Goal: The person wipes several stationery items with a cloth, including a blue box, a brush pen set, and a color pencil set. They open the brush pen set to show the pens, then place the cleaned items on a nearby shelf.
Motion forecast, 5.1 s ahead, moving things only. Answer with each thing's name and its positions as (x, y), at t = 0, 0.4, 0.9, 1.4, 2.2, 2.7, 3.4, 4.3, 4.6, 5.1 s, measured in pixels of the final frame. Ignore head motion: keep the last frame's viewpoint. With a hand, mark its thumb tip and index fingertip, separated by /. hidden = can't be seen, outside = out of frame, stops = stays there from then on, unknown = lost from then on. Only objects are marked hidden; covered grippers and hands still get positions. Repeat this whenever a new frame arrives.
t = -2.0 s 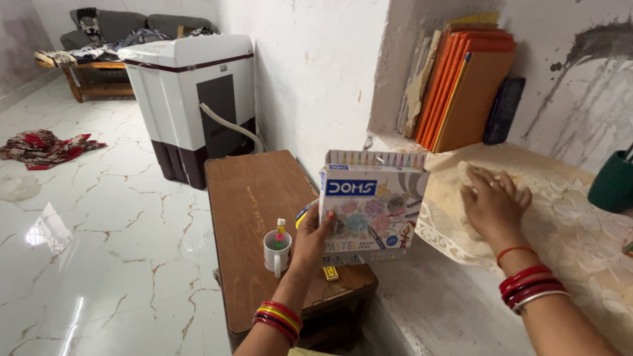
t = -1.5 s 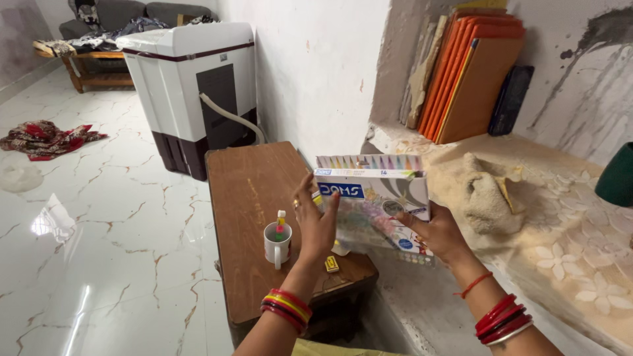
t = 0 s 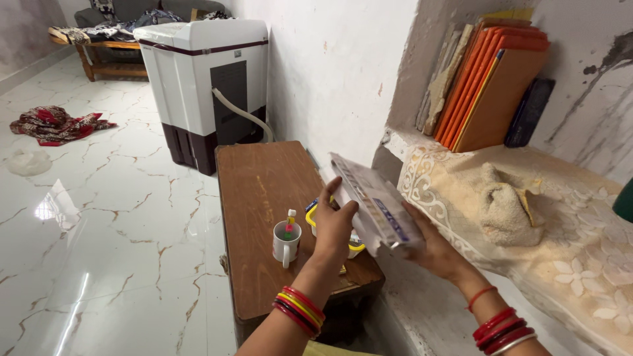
DOMS pastel brush pen set box: (373, 206) (383, 207) (379, 206) (372, 212) (361, 202) (346, 205) (328, 210) (323, 215) (320, 213) (325, 208)
left hand: (356, 204)/(340, 178) (371, 213)/(363, 172) (382, 209)/(371, 209) (368, 213)/(357, 194) (361, 215)/(357, 191) (295, 205)/(301, 216) (268, 217)/(281, 232) (256, 220)/(270, 232) (255, 214)/(270, 224) (258, 208)/(275, 217)
right hand: (400, 251)/(405, 201) (389, 213)/(402, 190) (398, 217)/(398, 207) (397, 216)/(388, 198) (369, 216)/(377, 210) (383, 198)/(380, 201) (420, 192)/(413, 197) (441, 203)/(429, 202) (443, 201)/(428, 200) (447, 194)/(434, 194)

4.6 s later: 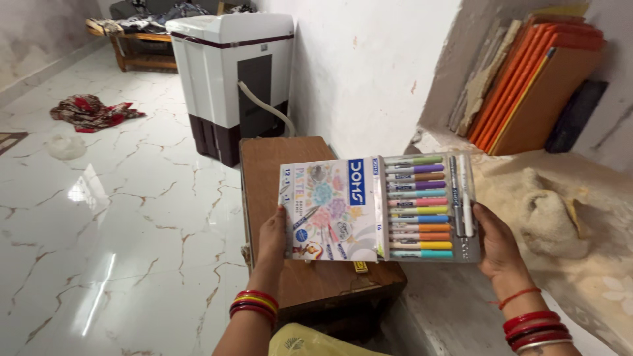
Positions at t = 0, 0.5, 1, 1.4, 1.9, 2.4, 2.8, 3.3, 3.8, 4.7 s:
DOMS pastel brush pen set box: (346, 210) (352, 205) (359, 210) (373, 216) (381, 214) (385, 215) (388, 213) (389, 213) (381, 204) (371, 207)
left hand: (280, 206)/(293, 217) (284, 201)/(299, 211) (291, 206)/(305, 220) (329, 224)/(333, 222) (337, 226)/(341, 221) (342, 226)/(347, 222) (349, 226)/(355, 220) (356, 227)/(364, 227) (346, 222)/(356, 217) (321, 223)/(342, 214)
right hand: (479, 206)/(462, 205) (484, 200)/(469, 198) (491, 202)/(473, 200) (502, 204)/(481, 202) (511, 204)/(492, 199) (505, 203)/(486, 200) (477, 196)/(460, 189) (457, 203)/(437, 179) (427, 216)/(434, 188) (424, 220)/(422, 196)

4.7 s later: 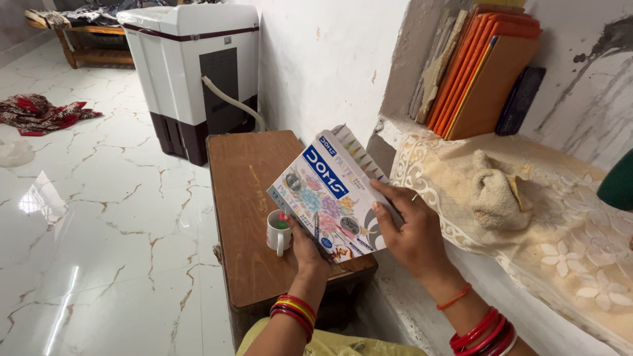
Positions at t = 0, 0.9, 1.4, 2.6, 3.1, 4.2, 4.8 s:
DOMS pastel brush pen set box: (331, 198) (320, 205) (333, 198) (402, 155) (581, 133) (623, 163) (625, 157)
left hand: (286, 218)/(307, 208) (283, 221)/(305, 202) (288, 208)/(311, 186) (350, 147)/(335, 130) (498, 116)/(485, 112) (631, 146)/(630, 133) (615, 139)/(620, 129)
right hand: (376, 205)/(373, 182) (353, 226)/(350, 216) (361, 212)/(386, 180) (413, 188)/(419, 173) (598, 163)/(608, 145) outside/(630, 177) outside

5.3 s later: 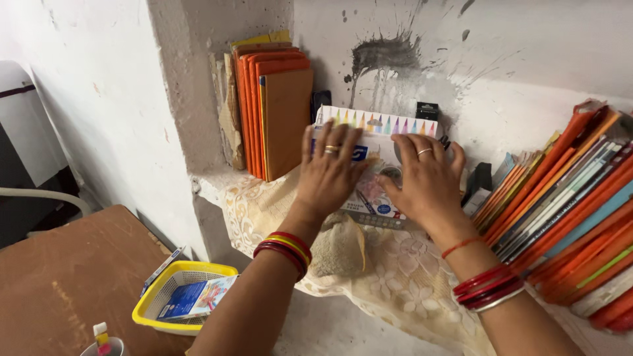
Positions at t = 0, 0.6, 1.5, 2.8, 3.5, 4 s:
left hand: (366, 160)/(358, 130) (370, 162)/(356, 127) (334, 128)/(330, 122) (341, 129)/(310, 137) (332, 126)/(312, 135) (342, 192)/(310, 182)
right hand: (379, 180)/(398, 136) (376, 177)/(393, 135) (405, 135)/(414, 128) (407, 138)/(433, 132) (422, 138)/(431, 138) (386, 195)/(402, 185)

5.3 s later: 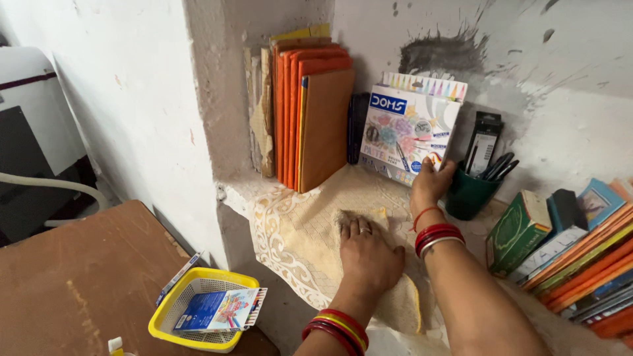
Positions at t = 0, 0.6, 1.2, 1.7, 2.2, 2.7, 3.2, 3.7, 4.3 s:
DOMS pastel brush pen set box: (409, 129) (420, 135) (423, 134) (424, 137) (426, 134) (418, 138) stops
beige wiping cloth: (386, 272) (376, 263) (379, 267) (382, 269) (380, 272) (384, 278) (377, 279) (383, 279) (369, 275)
left hand: (401, 248)/(367, 219) (402, 248)/(368, 217) (403, 249)/(368, 219) (402, 249)/(370, 219) (402, 250)/(369, 217) (386, 240)/(367, 209) (367, 237)/(368, 204) (351, 231)/(348, 205) (244, 289)/(241, 261)
right hand: (426, 159)/(439, 159) (439, 165)/(456, 165) (416, 166)/(447, 143) (392, 190)/(390, 170) (384, 182)/(392, 166) (381, 193)/(387, 175) (368, 210)/(365, 202) (364, 231)/(367, 203) (262, 285)/(253, 257)

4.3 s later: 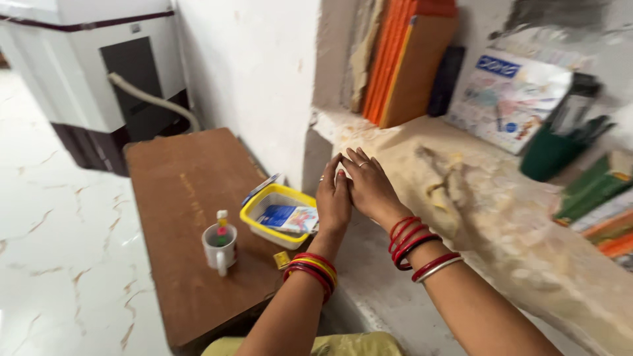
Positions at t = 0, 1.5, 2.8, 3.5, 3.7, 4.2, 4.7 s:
beige wiping cloth: (437, 188) (437, 188) (433, 187) (422, 180) (380, 171) (369, 160) (356, 186)
blue DOMS colour pencil pack: (289, 219) (308, 203) (360, 195) (366, 199) (361, 181) (383, 257) (374, 178)
left hand: (340, 172)/(339, 155) (300, 233)/(282, 205) (331, 181)/(342, 184) (340, 178)/(350, 176) (353, 173)/(362, 160) (341, 182)/(357, 170) (321, 194)/(351, 175)
right hand: (348, 179)/(344, 158) (319, 203)/(321, 200) (422, 187)/(436, 159) (437, 171)/(434, 158) (364, 214)/(367, 168) (368, 190)/(370, 153) (349, 223)/(353, 185)

